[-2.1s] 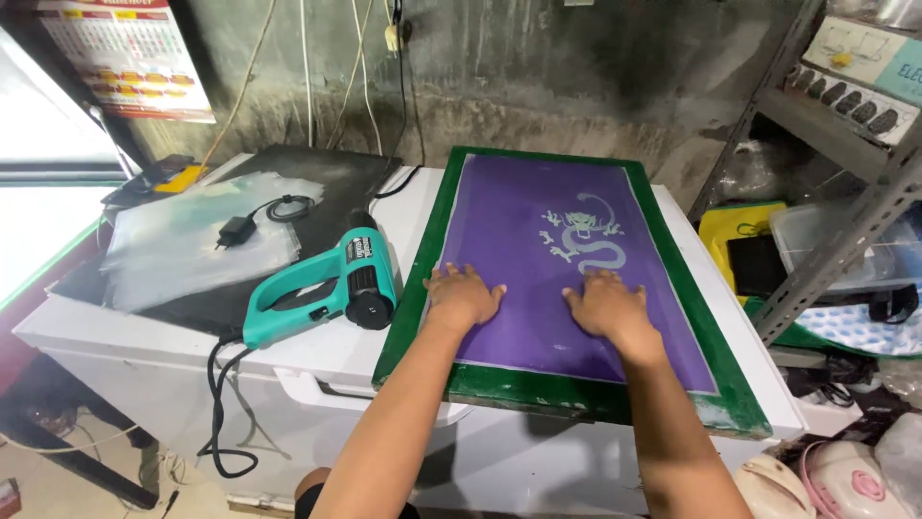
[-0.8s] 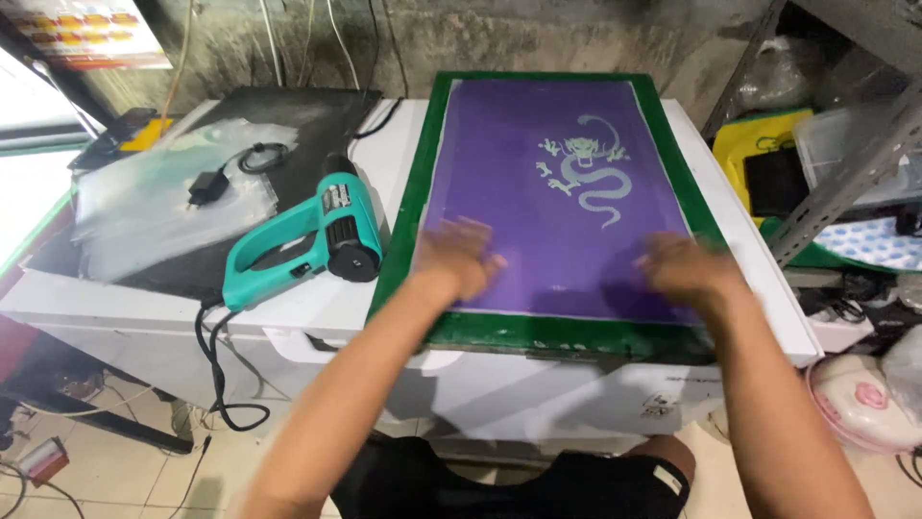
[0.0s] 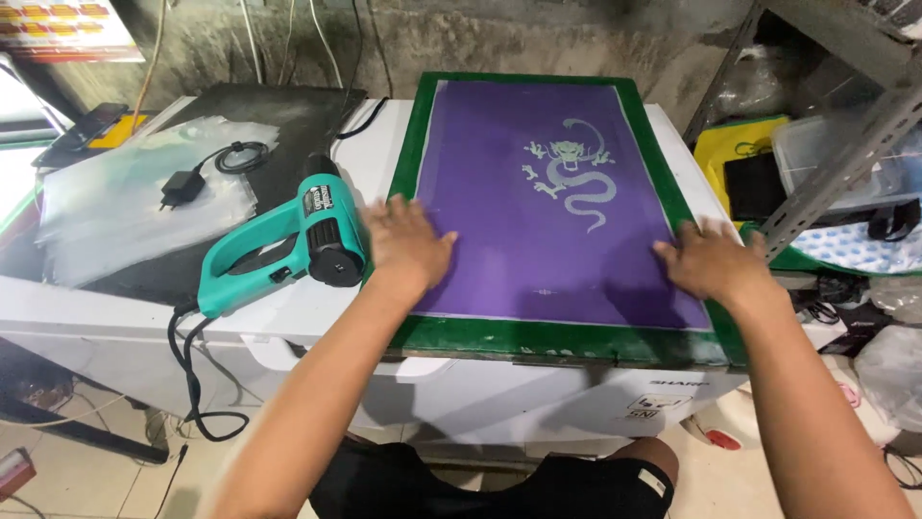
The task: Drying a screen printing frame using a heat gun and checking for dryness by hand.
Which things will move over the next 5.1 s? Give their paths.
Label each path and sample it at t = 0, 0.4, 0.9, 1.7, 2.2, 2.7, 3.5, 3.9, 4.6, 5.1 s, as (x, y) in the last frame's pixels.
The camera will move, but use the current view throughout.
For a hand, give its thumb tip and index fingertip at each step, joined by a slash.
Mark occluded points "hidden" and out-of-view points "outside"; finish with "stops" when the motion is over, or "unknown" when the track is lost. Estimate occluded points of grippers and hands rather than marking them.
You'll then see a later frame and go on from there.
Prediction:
left hand: (455, 233)/(416, 199) (554, 231)/(554, 208) (535, 226)/(524, 193) (524, 183)/(520, 165) (476, 165)/(455, 151) stops
right hand: (653, 239)/(679, 231) (567, 239)/(566, 211) (573, 238)/(571, 212) (526, 225)/(521, 201) (553, 199)/(553, 183) (584, 169)/(602, 155) (575, 147)/(603, 140) (511, 154)/(520, 139) (517, 140)/(530, 128) (528, 193)/(542, 164)

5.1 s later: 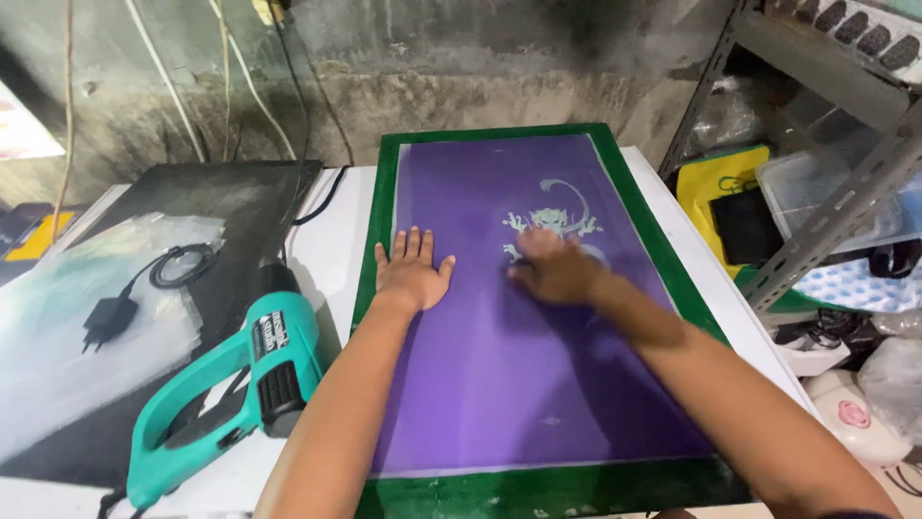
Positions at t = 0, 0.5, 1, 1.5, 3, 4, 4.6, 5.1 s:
left hand: (450, 253)/(427, 235) (509, 285)/(482, 254) (561, 296)/(543, 259) (516, 256)/(497, 229) (515, 257)/(499, 232) (479, 478)/(473, 419) (433, 456)/(483, 372) (453, 503)/(417, 424)
right hand: (511, 269)/(522, 233) (576, 262)/(593, 234) (568, 251)/(557, 231) (563, 246)/(558, 222) (530, 265)/(542, 231) (554, 421)/(528, 411) (476, 511)/(474, 388) (598, 420)/(604, 367)

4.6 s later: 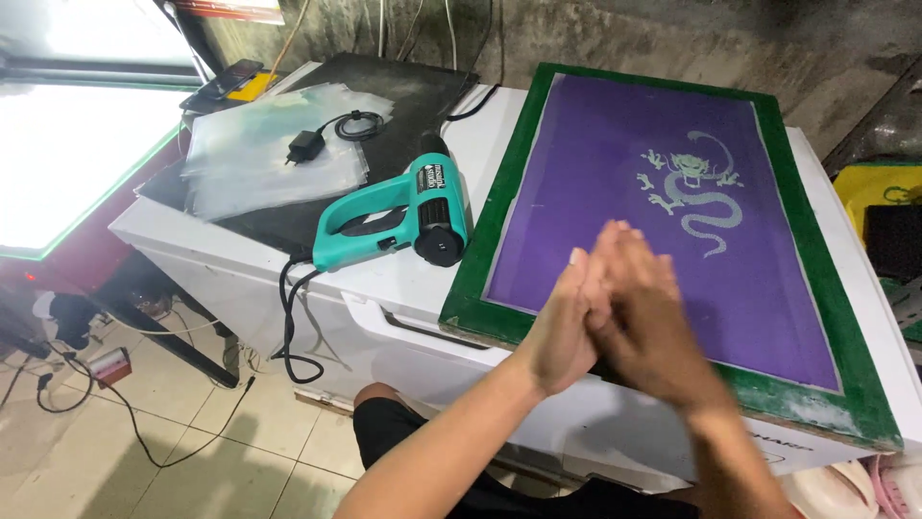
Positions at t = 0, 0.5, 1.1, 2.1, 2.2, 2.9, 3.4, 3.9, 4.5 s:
teal and black heat gun: (406, 211) (406, 211) (410, 204) (460, 161) (502, 167) (767, 199) (803, 223) (809, 224) (905, 250)
left hand: (577, 248)/(620, 222) (555, 327)/(531, 277) (393, 260)/(383, 212) (474, 209)/(466, 176) (506, 224)/(498, 192) (709, 232)/(745, 267) (725, 271)/(757, 232) (747, 278)/(777, 223) (842, 318)/(846, 270)
right hand: (590, 311)/(608, 234) (690, 329)/(706, 296) (700, 324)/(729, 294) (712, 298)/(719, 315) (706, 296)/(704, 306) (803, 270)/(780, 251) (744, 317)/(737, 253) (738, 314)/(742, 264) (843, 373)/(850, 287)

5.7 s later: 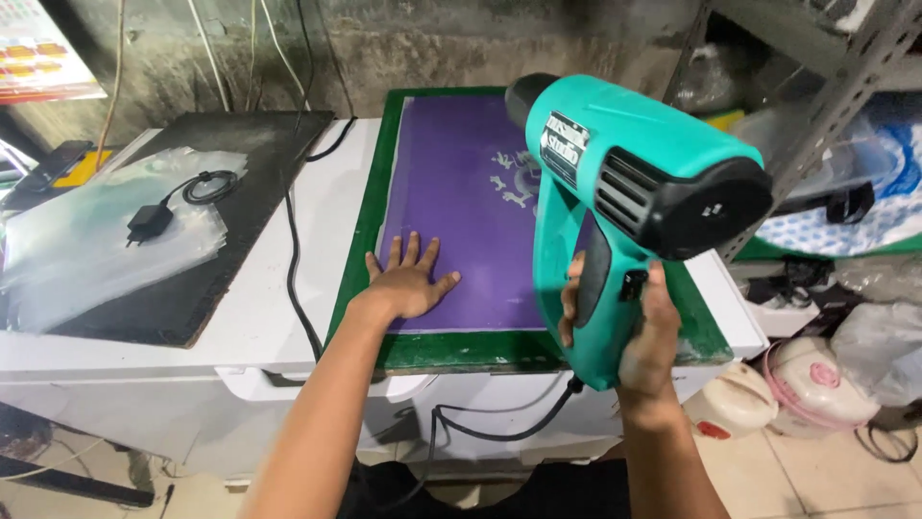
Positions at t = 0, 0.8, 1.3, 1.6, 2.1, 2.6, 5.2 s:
teal and black heat gun: (622, 202) (640, 209) (612, 213) (625, 210) (651, 114) (669, 55) (577, 46)
left hand: (455, 271)/(433, 243) (445, 297)/(421, 272) (520, 287)/(510, 253) (460, 245)/(442, 219) (433, 216)/(397, 196) (447, 212)/(424, 188) (480, 170)/(461, 154)
right hand: (650, 273)/(583, 252) (685, 266)/(627, 284) (622, 254)/(589, 246) (632, 264)/(604, 250) (682, 157)/(656, 141) (683, 74)/(727, 30) (577, 65)/(609, 51)

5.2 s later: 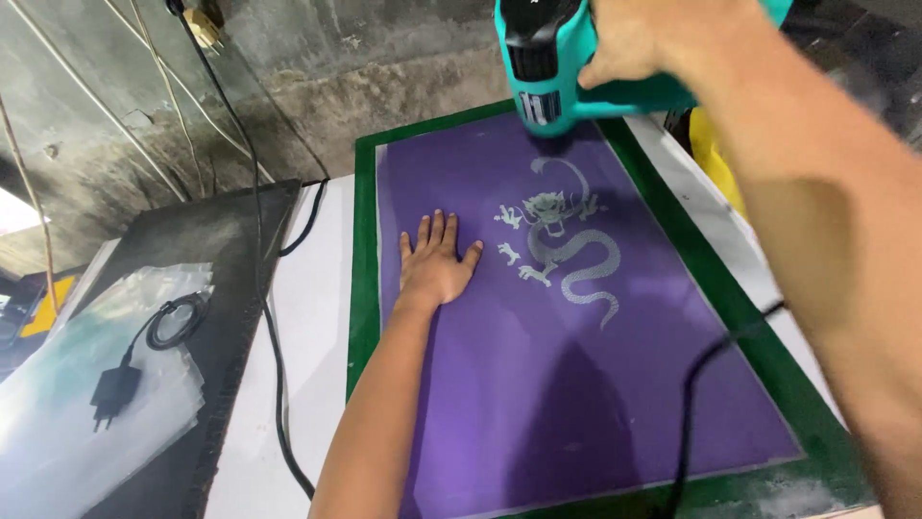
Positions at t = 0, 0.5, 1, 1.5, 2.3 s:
teal and black heat gun: (576, 61) (554, 88) (563, 83) (570, 75) (596, 58)
left hand: (479, 238)/(451, 213) (479, 238)/(452, 211) (482, 242)/(451, 211) (470, 250)/(455, 225) (447, 261)/(423, 231)
right hand: (580, 87)/(622, 59) (572, 85)/(611, 74) (576, 85)/(591, 63) (604, 85)/(616, 54) (611, 75)/(650, 68)

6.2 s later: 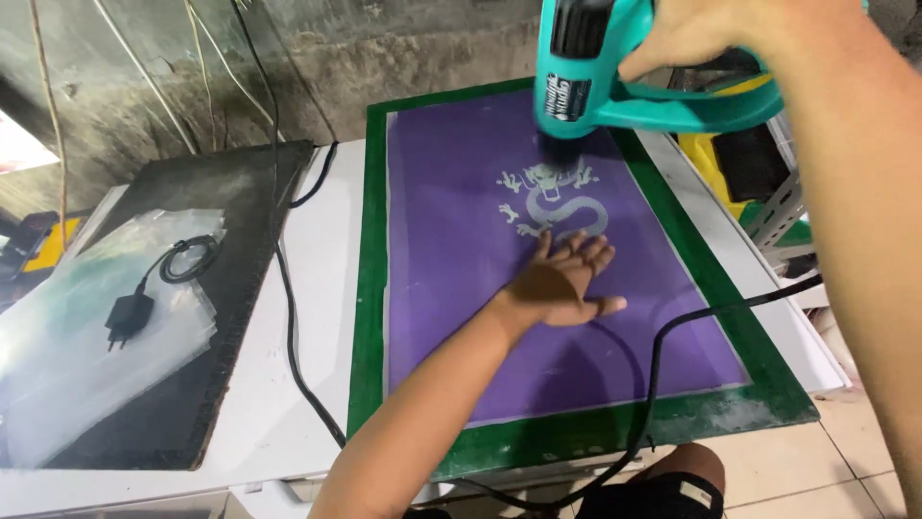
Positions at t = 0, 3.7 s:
teal and black heat gun: (598, 65) (698, 107)
left hand: (615, 294)/(606, 242) (466, 223)/(446, 199)
right hand: (621, 79)/(661, 46) (809, 114)/(829, 65)

